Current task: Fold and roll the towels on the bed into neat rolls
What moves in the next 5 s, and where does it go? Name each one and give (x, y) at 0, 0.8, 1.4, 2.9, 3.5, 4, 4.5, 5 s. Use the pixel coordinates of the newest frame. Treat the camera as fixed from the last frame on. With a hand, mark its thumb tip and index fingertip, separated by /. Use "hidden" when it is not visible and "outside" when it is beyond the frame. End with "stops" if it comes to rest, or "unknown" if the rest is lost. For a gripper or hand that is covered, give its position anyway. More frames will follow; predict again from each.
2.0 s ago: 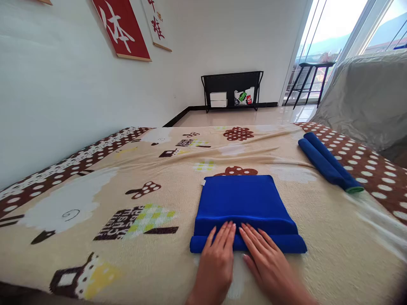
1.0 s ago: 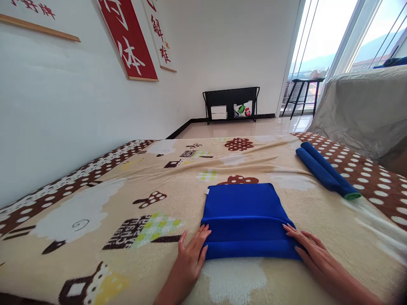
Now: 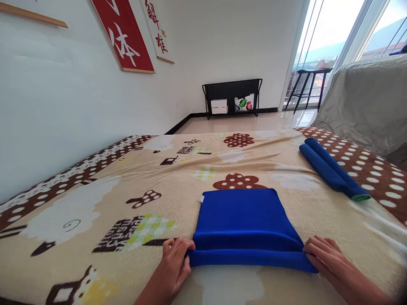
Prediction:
blue towel: (247, 229) (245, 225) (244, 223) (244, 223) (245, 225) (244, 237) (243, 233) (245, 234)
left hand: (184, 254)/(195, 246) (228, 262)/(237, 241) (233, 251)/(234, 230) (225, 233)/(223, 214) (197, 263)/(208, 247) (193, 261)/(204, 260) (214, 252)/(214, 233) (224, 245)/(226, 231)
right hand: (307, 258)/(301, 256) (264, 267)/(259, 240) (259, 255)/(255, 230) (264, 235)/(264, 214) (304, 264)/(290, 246) (299, 260)/(295, 261) (271, 258)/(272, 232) (263, 247)/(260, 231)

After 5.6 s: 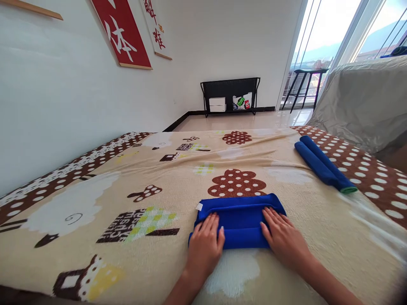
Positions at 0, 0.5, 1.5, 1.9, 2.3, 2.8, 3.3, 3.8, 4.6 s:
blue towel: (240, 221) (242, 223) (243, 222) (242, 220) (242, 220) (240, 218) (238, 232) (239, 231) (241, 241)
left hand: (226, 229)/(226, 217) (205, 201)/(206, 195) (204, 193)/(205, 195) (229, 219)/(239, 206) (202, 206)/(209, 196) (201, 252)/(217, 234) (196, 253)/(207, 249) (208, 261)/(216, 237) (199, 253)/(209, 248)
right hand: (258, 226)/(257, 212) (269, 195)/(268, 190) (272, 188)/(275, 190) (253, 219)/(241, 209) (271, 205)/(265, 191) (285, 248)/(269, 234) (279, 249)/(273, 251) (276, 265)/(268, 238) (280, 247)/(274, 251)

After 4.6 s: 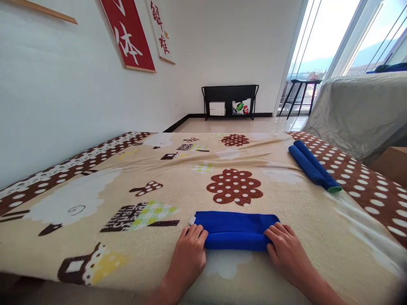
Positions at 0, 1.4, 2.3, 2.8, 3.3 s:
blue towel: (236, 231) (235, 214) (235, 215) (256, 211) (292, 228)
left hand: (198, 241)/(207, 237) (222, 215)/(223, 210) (213, 222)/(208, 210) (225, 233)/(224, 224) (283, 280)/(276, 271)
right hand: (271, 236)/(266, 240) (252, 216)/(243, 205) (263, 223)/(263, 212) (293, 209)/(287, 200) (324, 241)/(281, 207)

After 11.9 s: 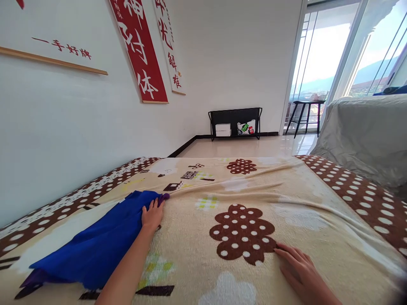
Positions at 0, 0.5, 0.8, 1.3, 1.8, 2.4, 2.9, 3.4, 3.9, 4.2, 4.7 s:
blue towel: (102, 241) (105, 236) (98, 238) (237, 220) (259, 237) stops
purple towel: (130, 246) (114, 233) stops
left hand: (162, 210)/(167, 200) (149, 219)/(146, 218) (130, 203)/(128, 207) (238, 200)/(240, 198) (259, 224)/(265, 219) (259, 227)/(265, 220) (260, 225)/(262, 216) stops
right hand: (283, 267)/(274, 253) (283, 267)/(274, 253) (284, 268)/(274, 253) (268, 217)/(261, 214) (259, 223)/(260, 218) stops

